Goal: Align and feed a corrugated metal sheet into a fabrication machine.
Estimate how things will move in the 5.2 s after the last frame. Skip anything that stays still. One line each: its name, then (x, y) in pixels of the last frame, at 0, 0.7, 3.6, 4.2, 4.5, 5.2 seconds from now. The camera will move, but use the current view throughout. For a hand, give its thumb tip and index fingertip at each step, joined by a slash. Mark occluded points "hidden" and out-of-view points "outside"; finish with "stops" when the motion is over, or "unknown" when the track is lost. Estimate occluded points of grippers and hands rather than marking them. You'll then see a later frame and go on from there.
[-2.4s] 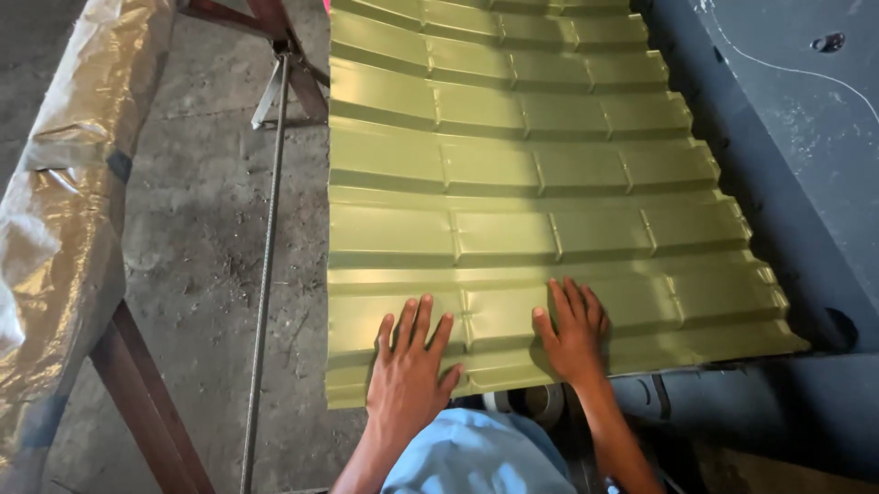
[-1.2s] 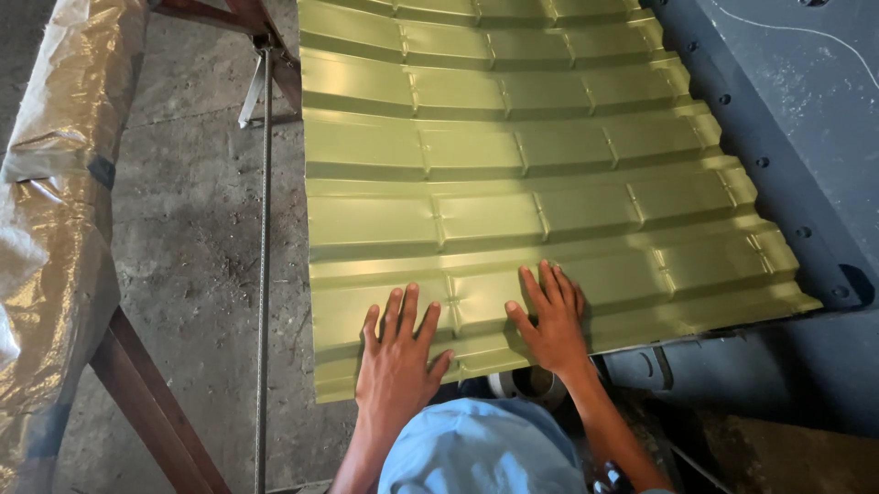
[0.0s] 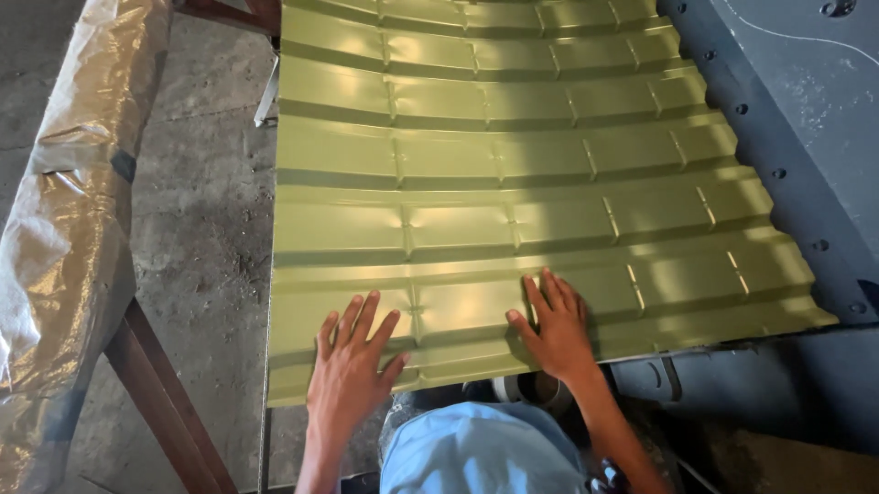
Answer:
green corrugated metal sheet: (501, 151) (505, 155) (496, 166) (482, 167) (485, 158) (475, 160)
left hand: (407, 356)/(395, 312) (462, 339)/(446, 291) (401, 404)/(424, 429) (420, 337)/(407, 301) stops
right hand: (514, 314)/(527, 278) (512, 311)/(525, 274) (500, 308)/(515, 273) (534, 301)/(549, 269) (534, 300)/(547, 268) (528, 300)/(541, 267)

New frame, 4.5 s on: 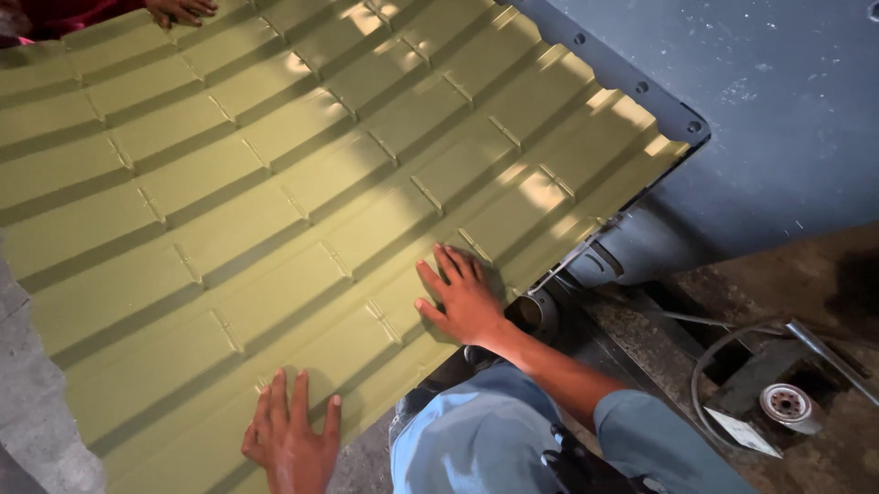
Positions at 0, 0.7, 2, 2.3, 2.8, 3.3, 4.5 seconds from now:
green corrugated metal sheet: (295, 199) (287, 206) (287, 198) (286, 199) (284, 197) (278, 196) (269, 200)
right hand: (420, 301)/(420, 263) (415, 304)/(415, 265) (413, 304)/(415, 266) (412, 304)/(413, 265) (411, 303)/(413, 265) (411, 303)/(412, 265) (407, 312)/(398, 280)

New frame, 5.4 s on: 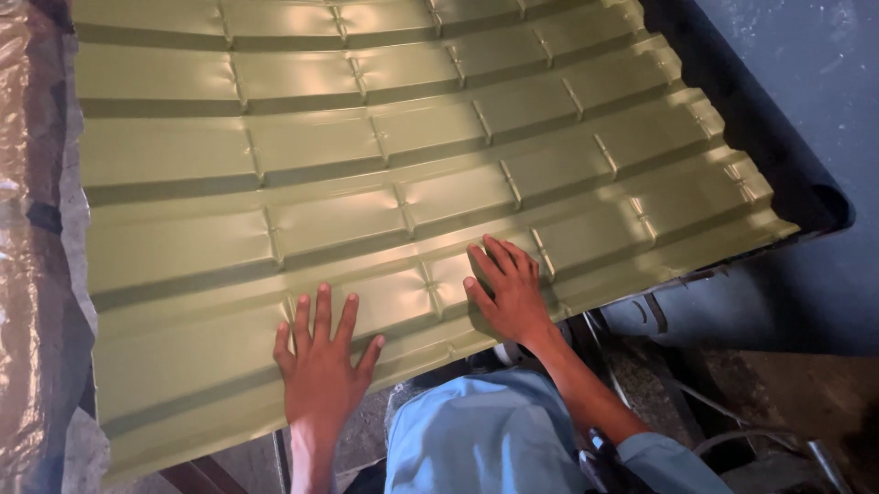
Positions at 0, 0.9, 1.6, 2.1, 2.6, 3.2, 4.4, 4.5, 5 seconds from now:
green corrugated metal sheet: (385, 140) (361, 158) (365, 163) (331, 165) (353, 163) (326, 163) (309, 180) stops
left hand: (379, 344)/(356, 300) (389, 370)/(368, 357) (365, 385)/(371, 385) (387, 388)/(378, 370) (387, 390)/(380, 371) (386, 387)/(383, 368) (372, 391)/(366, 374) (371, 391)/(368, 377) (350, 395)/(345, 381)
right hand: (470, 282)/(471, 248) (442, 307)/(446, 258) (435, 344)/(433, 279) (433, 339)/(436, 274) (425, 345)/(431, 278) (414, 346)/(417, 275) (398, 352)/(402, 282) (404, 349)/(407, 282) (445, 332)/(464, 269)

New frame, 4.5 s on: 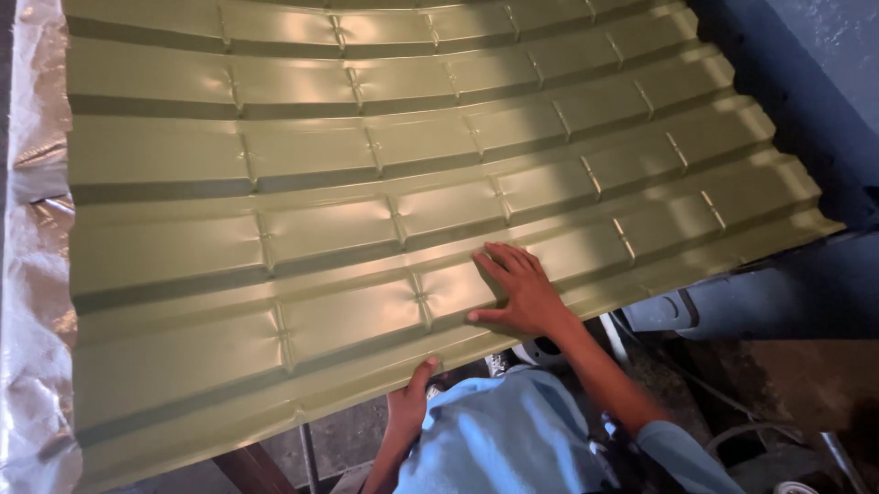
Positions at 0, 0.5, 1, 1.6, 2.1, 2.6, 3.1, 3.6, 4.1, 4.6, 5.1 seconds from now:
green corrugated metal sheet: (387, 151) (391, 151) (396, 154) (413, 142) (420, 144) (418, 135) (407, 140) (408, 142) (405, 143) (410, 138) (402, 146)
left hand: (430, 362)/(424, 348) (412, 363)/(404, 350) (421, 364)/(415, 351) (427, 356)/(416, 344) (421, 349)/(410, 334) (420, 342)/(410, 328) (417, 351)/(408, 336) (419, 352)/(403, 337) (419, 351)/(406, 338) (423, 345)/(406, 332) (406, 380)/(401, 374)
right hand: (472, 319)/(477, 255) (507, 307)/(528, 247) (514, 306)/(534, 246) (519, 299)/(541, 241) (521, 289)/(542, 231) (566, 273)/(580, 249) (640, 281)/(626, 274) (628, 277)/(619, 270) (619, 275)/(618, 268) (618, 275)/(620, 271) (633, 284)/(636, 282)

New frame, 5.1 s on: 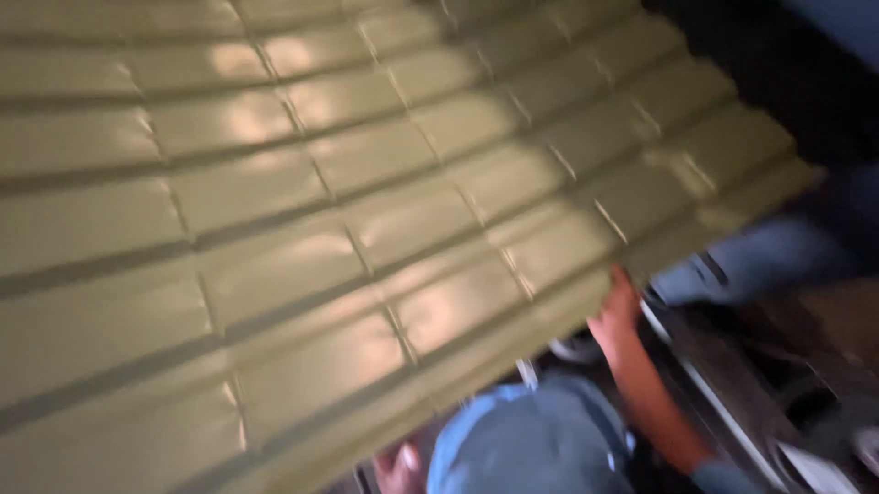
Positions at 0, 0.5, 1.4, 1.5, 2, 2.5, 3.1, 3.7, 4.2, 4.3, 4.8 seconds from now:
green corrugated metal sheet: (343, 167) (331, 177) (319, 184) (318, 180) (304, 191) (295, 188) (307, 193) (327, 173) (325, 172) (327, 173) (325, 194)
left hand: (395, 406)/(391, 399) (397, 419)/(392, 401) (380, 409)/(382, 391) (379, 415)/(388, 393) (378, 396)/(367, 388) (378, 384)/(366, 381) (364, 403)/(353, 402) (389, 401)/(372, 385) (354, 422)/(352, 392) (358, 423)/(352, 394) (358, 429)/(350, 408)
right hand: (611, 265)/(614, 262) (600, 271)/(603, 262) (533, 266)/(545, 234) (524, 271)/(537, 232) (510, 272)/(522, 234) (499, 275)/(514, 237) (557, 243)/(575, 209) (546, 246)/(567, 208) (542, 246)/(564, 210) (544, 246)/(565, 210) (544, 265)/(563, 226)

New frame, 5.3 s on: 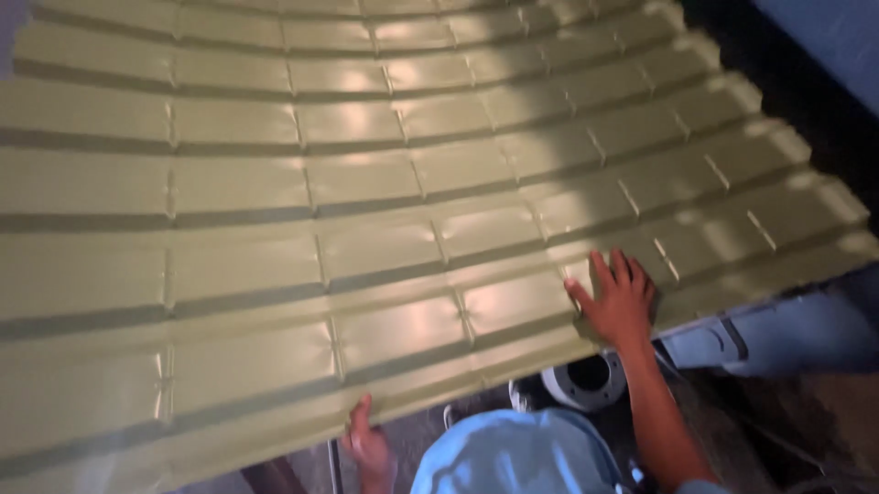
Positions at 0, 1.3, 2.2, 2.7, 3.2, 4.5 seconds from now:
green corrugated metal sheet: (378, 185) (388, 186) (388, 188) (395, 193) (390, 198) (396, 187)
left hand: (368, 420)/(365, 391) (366, 416)/(361, 393) (343, 407)/(339, 397) (343, 414)/(330, 395) (330, 413)/(323, 390) (340, 399)/(345, 388)
right hand: (571, 283)/(594, 251) (566, 288)/(590, 258) (561, 287)/(575, 262) (580, 286)/(591, 262) (602, 285)/(623, 258) (631, 303)/(660, 294)

